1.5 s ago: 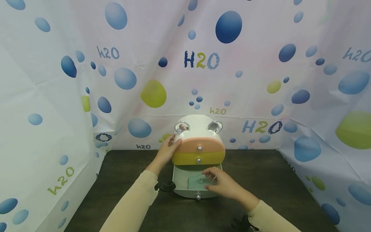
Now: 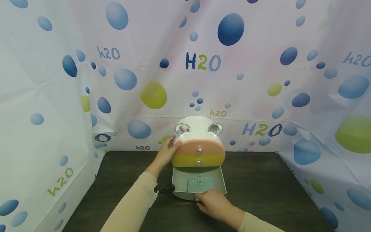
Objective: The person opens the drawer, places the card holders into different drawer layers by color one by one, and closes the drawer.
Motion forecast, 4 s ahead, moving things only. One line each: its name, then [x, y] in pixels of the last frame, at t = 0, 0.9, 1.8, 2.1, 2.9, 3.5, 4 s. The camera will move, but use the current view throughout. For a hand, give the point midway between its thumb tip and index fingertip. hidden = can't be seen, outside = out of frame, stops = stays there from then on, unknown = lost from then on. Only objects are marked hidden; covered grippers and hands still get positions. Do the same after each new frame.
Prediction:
pale green drawer with silver knob: [198, 185] [199, 183] [198, 179] [198, 178] [198, 175] [197, 173] [197, 172]
right hand: [197, 205] [201, 198] [201, 192] [200, 190] [199, 183] [197, 179] [197, 178]

